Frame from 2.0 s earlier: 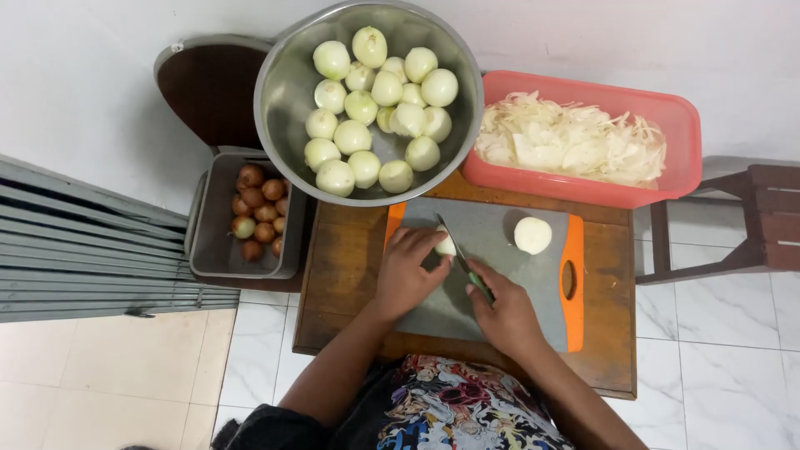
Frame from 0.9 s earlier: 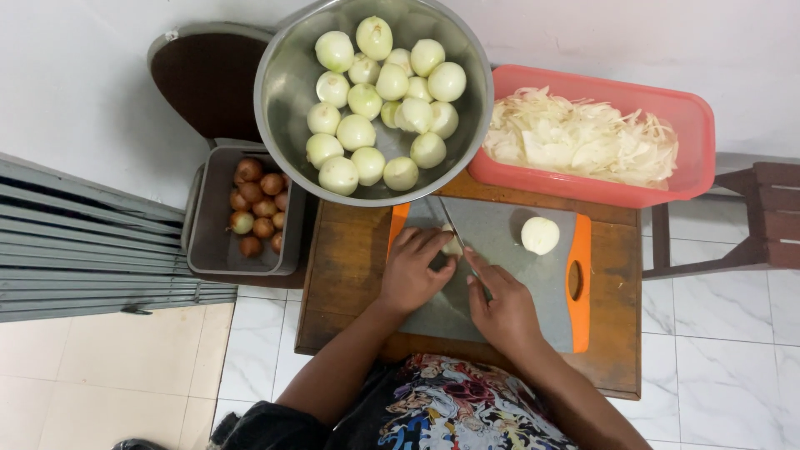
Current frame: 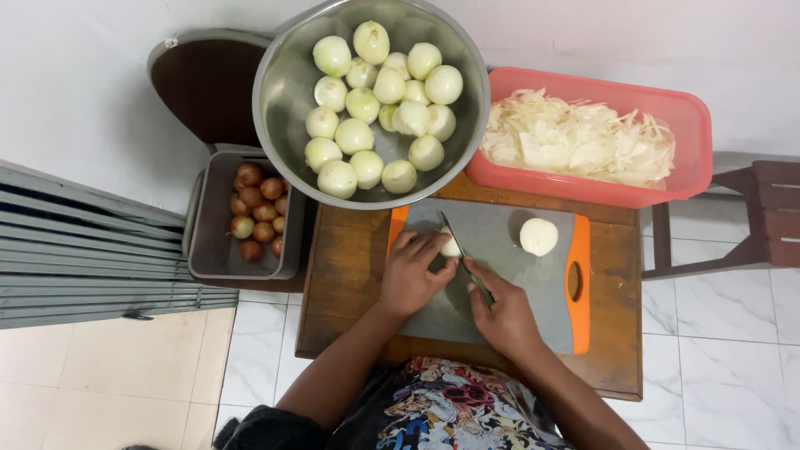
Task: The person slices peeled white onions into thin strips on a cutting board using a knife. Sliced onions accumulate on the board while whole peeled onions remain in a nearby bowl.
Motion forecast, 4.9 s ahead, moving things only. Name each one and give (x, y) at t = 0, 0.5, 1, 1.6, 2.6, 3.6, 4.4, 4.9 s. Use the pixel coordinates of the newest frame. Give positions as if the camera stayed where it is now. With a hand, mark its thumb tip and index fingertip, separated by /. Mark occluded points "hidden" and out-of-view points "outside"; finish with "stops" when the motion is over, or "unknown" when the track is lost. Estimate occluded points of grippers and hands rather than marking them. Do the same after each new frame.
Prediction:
green-handled kitchen knife: (464, 257) (474, 254) (465, 253) (461, 251) (462, 252) (537, 181) (506, 264) (493, 278)
right hand: (472, 284)/(466, 258) (480, 278)/(475, 252) (471, 278)/(467, 253) (469, 279)/(464, 254) (469, 277)/(462, 254) (542, 189)/(554, 199) (526, 281)/(526, 271) (516, 296)/(508, 287)

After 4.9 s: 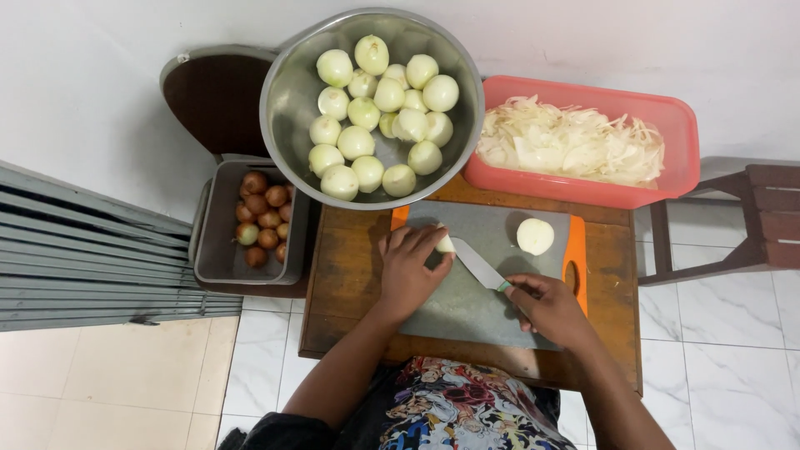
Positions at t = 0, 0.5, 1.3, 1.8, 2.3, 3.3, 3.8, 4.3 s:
green-handled kitchen knife: (491, 276) (498, 280) (572, 199) (587, 198) (548, 226) (475, 240) (472, 236) (467, 233)
peeled white onion wedge: (444, 241) (443, 242) (464, 252) (464, 252) (464, 252) (458, 234) stops
left hand: (447, 254)/(445, 232) (446, 258)/(444, 228) outside/(497, 388) unknown
right hand: (514, 293)/(506, 285) (518, 294)/(507, 286) (576, 229)/(583, 210) (592, 226)/(603, 210) (559, 251)/(565, 230) (488, 265)/(480, 229) (484, 265)/(474, 231) (482, 267)/(471, 235)

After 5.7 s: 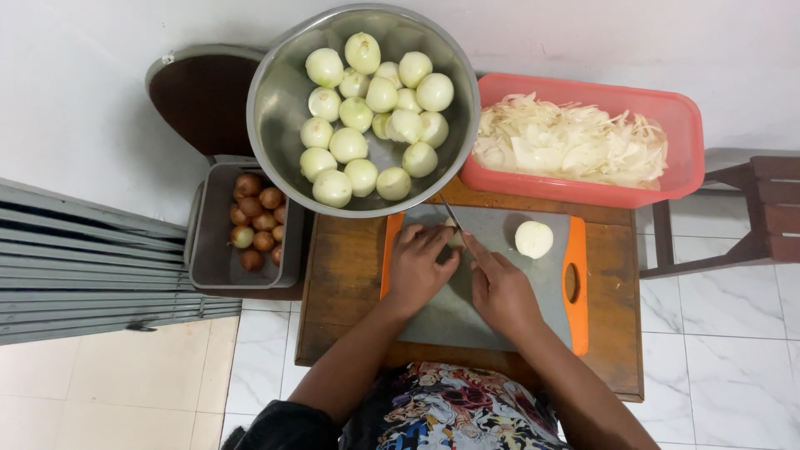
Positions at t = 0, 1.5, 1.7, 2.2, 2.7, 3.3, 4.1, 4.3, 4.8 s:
green-handled kitchen knife: (461, 233) (492, 270) (482, 265) (481, 266) (493, 258) (486, 269) (473, 269) (471, 270) (483, 272)
peeled white onion wedge: (454, 236) (459, 240) (461, 246) (459, 245) (465, 249) (458, 251) (455, 265) stops
left hand: (454, 249)/(454, 230) (463, 253)/(459, 235) (464, 258)/(463, 241) (465, 257)/(459, 238) (465, 262)/(471, 242) (461, 266)/(465, 250) (453, 274)/(463, 256) stops
right hand: (480, 268)/(467, 236) (501, 296)/(492, 263) (492, 290)/(484, 258) (495, 288)/(481, 259) (505, 283)/(493, 253) (499, 297)/(489, 268) (491, 301)/(482, 271) (489, 303)/(479, 272) (501, 307)/(491, 276)

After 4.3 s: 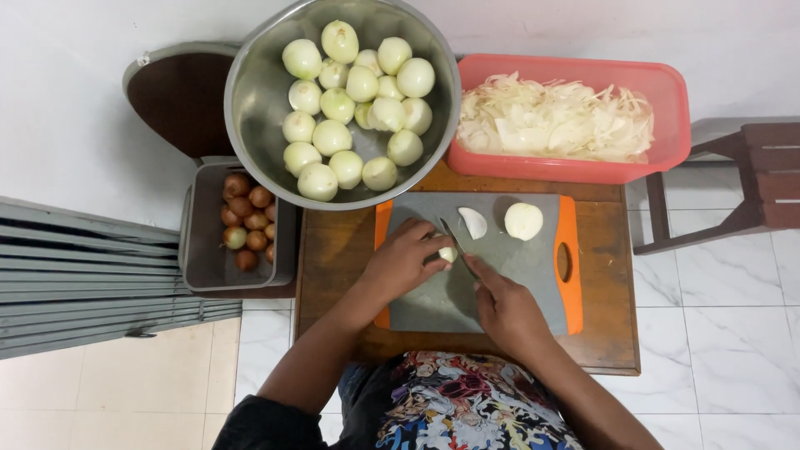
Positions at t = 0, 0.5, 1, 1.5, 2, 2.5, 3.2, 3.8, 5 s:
right hand: (482, 286)/(471, 256) (494, 289)/(482, 260) (476, 289)/(466, 259) (471, 276)/(461, 248) (468, 272)/(458, 244) (471, 278)/(462, 247) (488, 283)/(478, 253) (469, 272)/(457, 242) (481, 285)/(465, 256)

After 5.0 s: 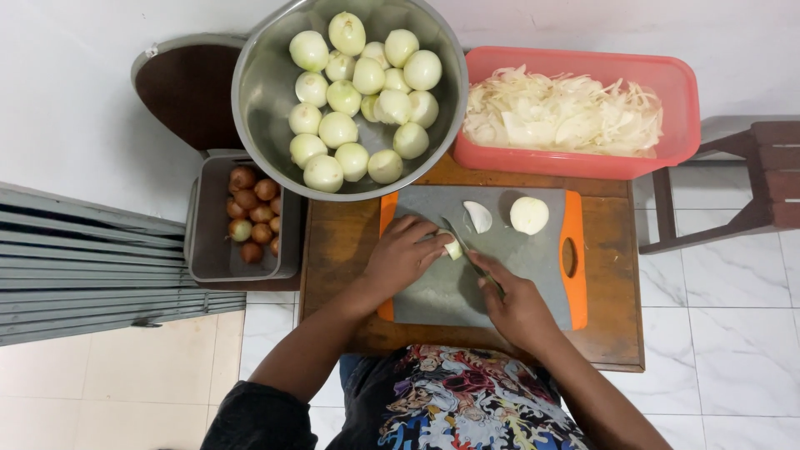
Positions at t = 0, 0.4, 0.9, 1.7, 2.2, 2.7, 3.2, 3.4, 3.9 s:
green-handled kitchen knife: (469, 254) (477, 257) (464, 248) (474, 257) (483, 257) (474, 258) (476, 261) (485, 254) (463, 245)
right hand: (485, 279)/(470, 250) (490, 280)/(476, 251) (478, 275)/(463, 249) (487, 279)/(472, 251) (498, 286)/(483, 258) (488, 284)/(472, 255) (490, 284)/(475, 259) (496, 279)/(484, 250) (472, 263)/(459, 240)

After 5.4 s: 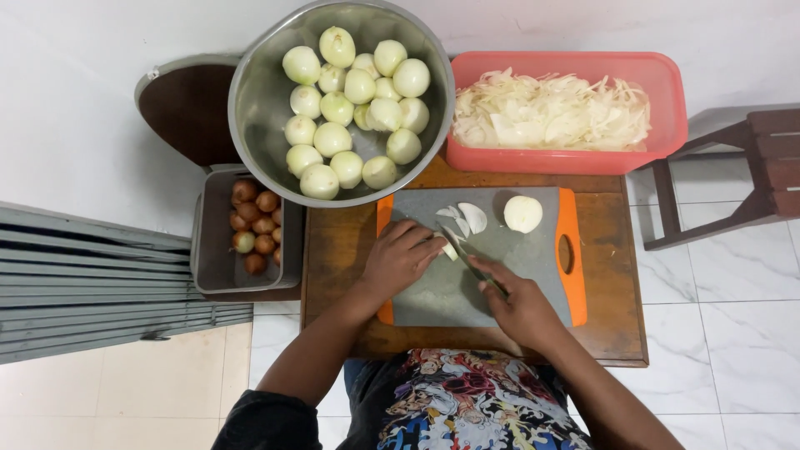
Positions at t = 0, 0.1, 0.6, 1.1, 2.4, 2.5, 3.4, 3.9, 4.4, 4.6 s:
green-handled kitchen knife: (470, 261) (479, 253) (468, 257) (461, 251) (450, 239) (452, 243) (497, 274) (500, 270) (502, 270) (511, 269)
left hand: (440, 246)/(446, 242) (438, 245)/(446, 242) (440, 245)/(448, 242) (439, 245)/(446, 242) (439, 245)/(445, 241) (440, 245)/(445, 240) (485, 301)/(480, 238) (500, 325)/(506, 246) (492, 325)/(496, 245) (479, 300)/(471, 224)
right hand: (485, 280)/(468, 253) (489, 278)/(475, 250) (482, 278)/(464, 254) (471, 274)/(456, 250) (460, 259)/(448, 234) (463, 263)/(450, 240) (520, 310)/(522, 278) (519, 303)/(536, 290) (519, 303)/(515, 272) (533, 303)/(529, 270)

